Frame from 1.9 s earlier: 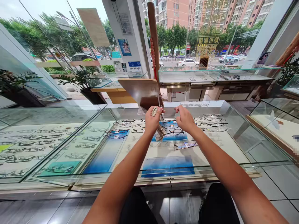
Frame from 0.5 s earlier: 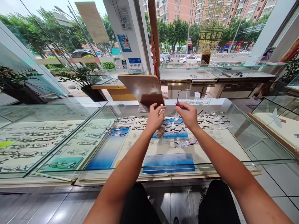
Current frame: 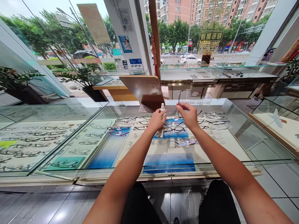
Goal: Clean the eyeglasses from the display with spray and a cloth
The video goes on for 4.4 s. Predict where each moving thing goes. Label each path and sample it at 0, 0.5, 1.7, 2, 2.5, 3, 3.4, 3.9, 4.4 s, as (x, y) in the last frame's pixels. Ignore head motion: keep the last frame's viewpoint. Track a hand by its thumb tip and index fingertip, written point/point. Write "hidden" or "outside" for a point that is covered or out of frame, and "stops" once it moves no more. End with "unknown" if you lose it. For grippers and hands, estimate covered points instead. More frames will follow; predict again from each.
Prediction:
red thin-framed eyeglasses: (180, 106) (183, 105) (170, 112) (176, 108) (178, 108) (179, 108) stops
beige cleaning cloth: (160, 127) (154, 108) (162, 128) (162, 129) (163, 129) (162, 127) (159, 127) (159, 127) (157, 119)
small white spray bottle: (163, 110) (151, 95) (163, 111) (164, 112) (165, 112) (162, 105) (161, 108) (161, 111) hidden
left hand: (165, 115)/(167, 110) (157, 102)/(156, 94) (165, 105)/(163, 115) (167, 106)/(165, 116) (171, 109)/(167, 117) (165, 107)/(163, 106) (164, 111)/(163, 109) (164, 113)/(161, 112) (156, 108)/(155, 104)
right hand: (177, 106)/(176, 105) (181, 102)/(179, 102) (168, 114)/(167, 118) (174, 108)/(171, 110) (178, 105)/(174, 106) (180, 104)/(176, 104) (181, 102)/(177, 103) stops

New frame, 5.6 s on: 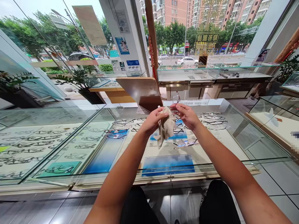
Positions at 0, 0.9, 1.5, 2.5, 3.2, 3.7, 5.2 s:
red thin-framed eyeglasses: (174, 111) (174, 109) (170, 111) (167, 112) (166, 112) (166, 113) (168, 114)
left hand: (171, 113)/(169, 111) (178, 117)/(175, 115) (168, 107)/(164, 115) (156, 102)/(157, 110) (155, 103)/(158, 109) (159, 105)/(160, 112) (164, 106)/(165, 113)
right hand: (176, 106)/(172, 107) (174, 107)/(171, 107) (172, 110)/(170, 113) (171, 114)/(169, 118) (169, 118)/(167, 122) (169, 118)/(168, 121) (169, 118)/(172, 122)

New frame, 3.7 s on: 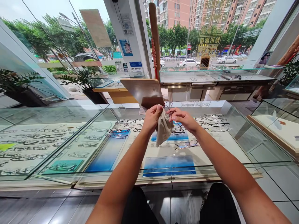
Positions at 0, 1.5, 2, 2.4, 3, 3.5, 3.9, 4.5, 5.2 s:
red thin-framed eyeglasses: (168, 114) (170, 115) (170, 116) (171, 112) (176, 110) (177, 110) (177, 109) (177, 111) (172, 112)
beige cleaning cloth: (163, 127) (167, 125) (166, 127) (166, 122) (167, 124) (169, 129) (169, 129) (170, 132) (160, 117)
left hand: (162, 106)/(162, 112) (166, 107)/(167, 114) (168, 108)/(167, 113) (172, 113)/(170, 110) (163, 104)/(166, 111) (174, 112)/(177, 120) (180, 118)/(177, 119) (171, 109)/(174, 114) (176, 118)/(169, 104)
right hand: (171, 119)/(169, 122) (171, 119)/(174, 123) (171, 118)/(169, 122) (174, 114)/(172, 118) (178, 109)/(176, 112) (179, 108)/(177, 109) (178, 108)/(176, 109) (177, 108)/(175, 111) (180, 115)/(181, 119)

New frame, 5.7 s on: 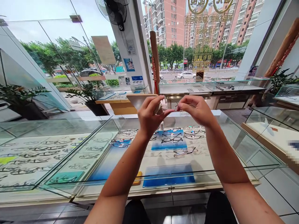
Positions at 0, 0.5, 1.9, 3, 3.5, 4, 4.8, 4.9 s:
red thin-framed eyeglasses: (170, 105) (167, 90) (171, 92) (170, 91) (171, 90) stops
beige cleaning cloth: (156, 113) (145, 100) (147, 108) (147, 101) (148, 107) (148, 101) stops
left hand: (173, 110)/(164, 98) (162, 97)/(150, 89) (161, 100)/(154, 91) (163, 97)/(154, 89) (163, 99)/(156, 90) (163, 96)/(154, 86) (165, 97)/(152, 84) (165, 97)/(152, 85)
right hand: (179, 105)/(179, 109) (181, 102)/(187, 86) (182, 97)/(186, 88) (183, 97)/(186, 90) (183, 96)/(186, 87) (183, 95)/(188, 84) (192, 87)/(190, 87) (192, 87)/(190, 87)

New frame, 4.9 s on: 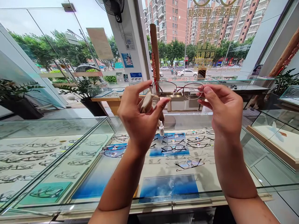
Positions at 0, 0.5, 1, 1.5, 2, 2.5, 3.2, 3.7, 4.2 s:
red thin-framed eyeglasses: (179, 90) (179, 89) (181, 89) (177, 88) (178, 88) (181, 88) (193, 92) (155, 128) (151, 144)
beige cleaning cloth: (149, 105) (149, 105) (151, 106) (153, 119) (154, 120) (157, 122) (165, 144) (122, 147) (120, 154)
left hand: (169, 101)/(152, 84) (170, 98)/(154, 85) (172, 99)/(159, 86) (170, 97)/(153, 86) (168, 95)/(153, 86) (167, 93)/(155, 88) (181, 100)/(185, 109) (133, 114)/(128, 119) (137, 134)/(137, 136)
right hand: (205, 87)/(201, 87) (205, 87)/(202, 89) (207, 86)/(201, 88) (204, 86)/(199, 90) (204, 87)/(199, 90) (210, 86)/(199, 88) (187, 105)/(188, 105) (165, 133)/(164, 134) (147, 153)/(149, 156)

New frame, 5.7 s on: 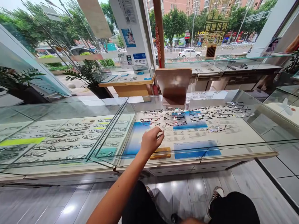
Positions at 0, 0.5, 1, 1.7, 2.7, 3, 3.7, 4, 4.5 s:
beige cleaning cloth: (158, 135) (146, 144) (160, 143) (165, 120) (162, 120) stops
dark-framed eyeglasses: (174, 117) (174, 117) (174, 117) (177, 114) (172, 103) (169, 102) (174, 104) (171, 102) (168, 100)
left hand: (161, 133)/(160, 136) (164, 148)/(164, 149) (165, 142)/(166, 142) (174, 116)/(174, 117) (175, 106)/(172, 105) (172, 104)/(170, 102) (177, 108)/(174, 107) (175, 106)/(172, 105) (172, 103)/(169, 102)

